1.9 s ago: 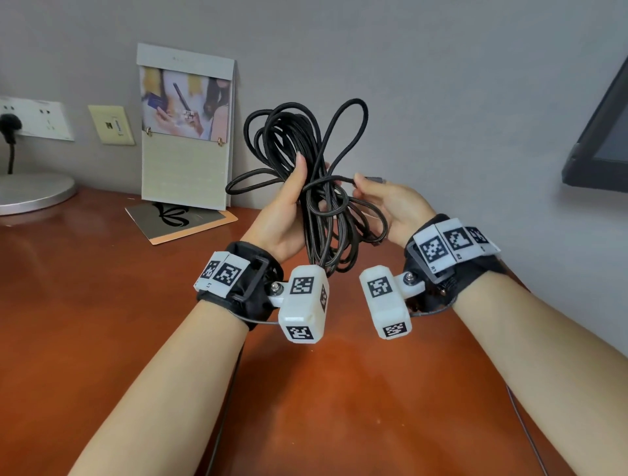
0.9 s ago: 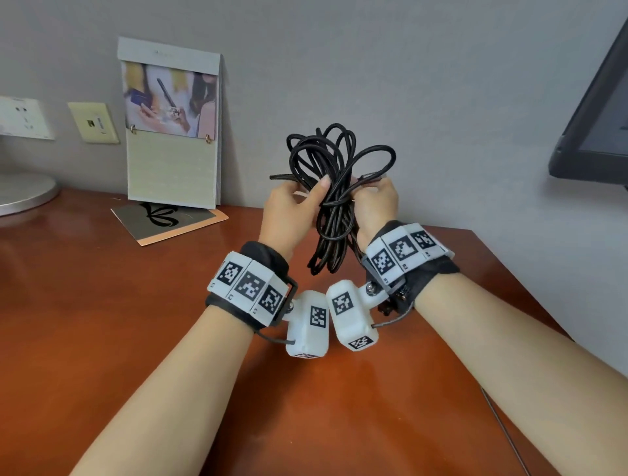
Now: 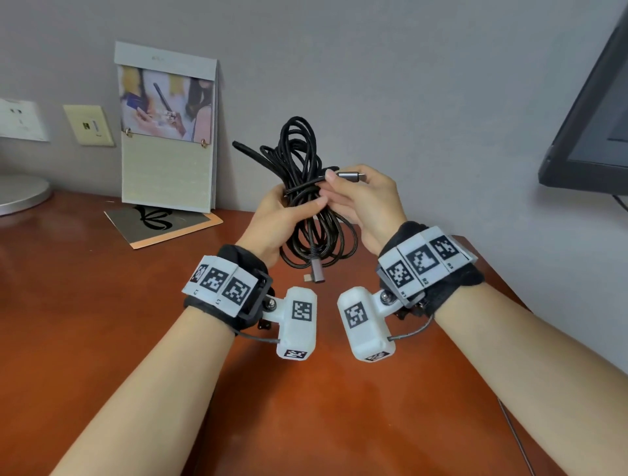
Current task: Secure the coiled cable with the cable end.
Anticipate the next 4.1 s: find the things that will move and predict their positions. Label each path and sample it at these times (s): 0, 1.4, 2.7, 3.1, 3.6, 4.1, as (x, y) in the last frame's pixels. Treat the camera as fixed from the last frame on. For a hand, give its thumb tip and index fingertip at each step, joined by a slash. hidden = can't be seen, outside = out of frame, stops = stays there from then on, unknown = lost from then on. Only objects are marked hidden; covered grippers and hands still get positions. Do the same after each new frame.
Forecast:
coiled black cable: (306, 191) (321, 192) (318, 192) (313, 192) (314, 187) (316, 187)
left hand: (323, 198)/(315, 187) (336, 198)/(335, 189) (325, 199)/(332, 195) (315, 197)/(328, 190) (319, 185)/(332, 189) (324, 181)/(335, 183)
right hand: (327, 173)/(333, 177) (335, 172)/(329, 180) (335, 171)/(340, 178) (330, 184)/(329, 173) (336, 179)/(329, 168) (341, 180)/(331, 169)

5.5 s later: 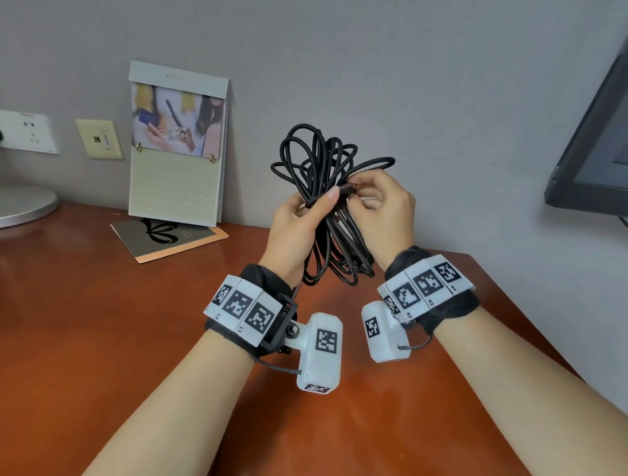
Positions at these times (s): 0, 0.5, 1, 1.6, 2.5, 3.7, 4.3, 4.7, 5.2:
coiled black cable: (329, 199) (333, 204) (330, 208) (331, 213) (313, 206) (295, 210) (314, 205) (328, 213) (336, 215)
left hand: (335, 191)/(335, 191) (335, 189)/(341, 202) (334, 186)/(351, 209) (327, 186)/(347, 215) (335, 215)/(330, 200) (307, 218)/(295, 200) (327, 209)/(337, 202) (342, 214)/(343, 207) (350, 233)/(342, 201)
right hand: (353, 194)/(349, 180) (357, 202)/(352, 199) (359, 207)/(351, 198) (356, 210)/(347, 199) (332, 198)/(342, 205) (356, 194)/(367, 217) (366, 206)/(369, 231) (348, 214)/(340, 218) (322, 219)/(317, 214)

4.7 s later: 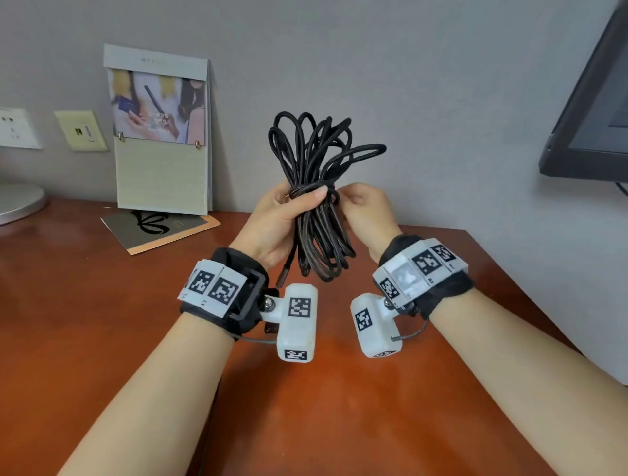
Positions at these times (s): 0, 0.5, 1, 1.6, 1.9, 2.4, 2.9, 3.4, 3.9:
coiled black cable: (314, 193) (322, 195) (340, 196) (334, 195) (339, 190) (343, 191) (326, 215) (315, 230) (321, 231)
left hand: (327, 193)/(329, 186) (336, 212)/(328, 180) (309, 194)/(310, 193) (305, 189)/(305, 190) (330, 194)/(328, 189) (331, 191)/(337, 178) (335, 201)/(348, 210) (334, 211)/(325, 191) (340, 200)/(274, 135)
right hand: (335, 194)/(327, 199) (308, 199)/(302, 195) (334, 184)/(320, 198) (332, 186)/(329, 198) (335, 182)/(331, 185) (326, 177)/(320, 186) (324, 201)/(310, 223) (300, 246)/(298, 220) (300, 250)/(296, 223)

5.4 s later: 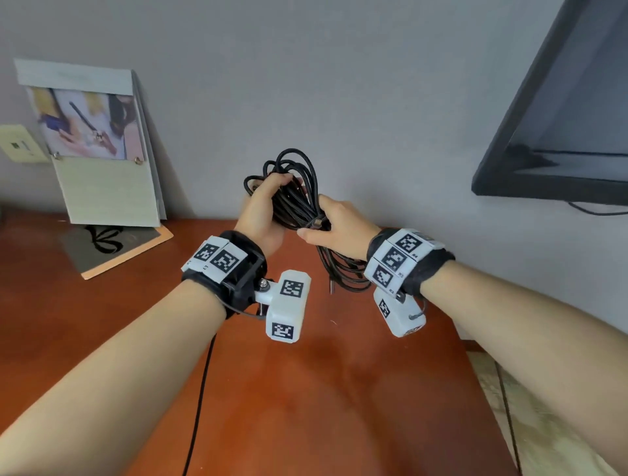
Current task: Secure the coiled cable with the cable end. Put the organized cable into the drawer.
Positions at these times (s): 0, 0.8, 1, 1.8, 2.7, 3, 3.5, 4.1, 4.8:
coiled black cable: (309, 214) (359, 3) outside (550, 398) outside outside outside outside outside
left hand: (293, 178)/(297, 180) outside outside outside outside outside outside outside outside
right hand: (296, 229)/(305, 217) (331, 26)/(343, 16) (435, 2)/outside outside/(529, 419) outside outside outside outside outside

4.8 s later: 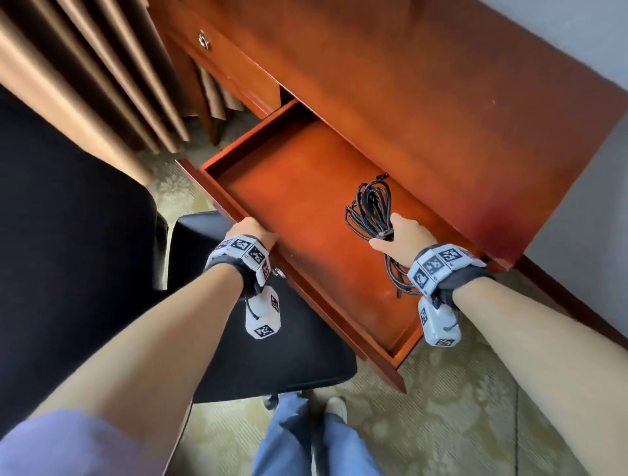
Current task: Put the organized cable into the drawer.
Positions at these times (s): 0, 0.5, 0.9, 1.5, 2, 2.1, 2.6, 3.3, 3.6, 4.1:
coiled black cable: (382, 231) (380, 205) (377, 201) (381, 198) (380, 189) (380, 191) (389, 192) hidden hidden hidden
wooden desk drawer: (312, 236) (316, 234) (316, 234) (316, 234) (316, 234) (316, 234) (317, 228) (347, 201) (354, 188) (358, 192)
left hand: (276, 236)/(261, 235) (363, 190)/(368, 170) (361, 172)/(361, 167) (355, 177)/(346, 160) (333, 239)/(324, 212) (319, 264)/(319, 225) (284, 280)/(315, 226) (345, 225)/(376, 152) (367, 204)/(382, 143) (374, 184)/(380, 146)
right hand: (373, 239)/(394, 237) (375, 218)/(386, 203) (370, 210)/(382, 198) (375, 201)/(387, 190) (372, 194)/(390, 182) (372, 198)/(401, 177) (395, 207)/(399, 198) (397, 217)/(430, 177) (397, 233)/(421, 175) (412, 221)/(419, 176)

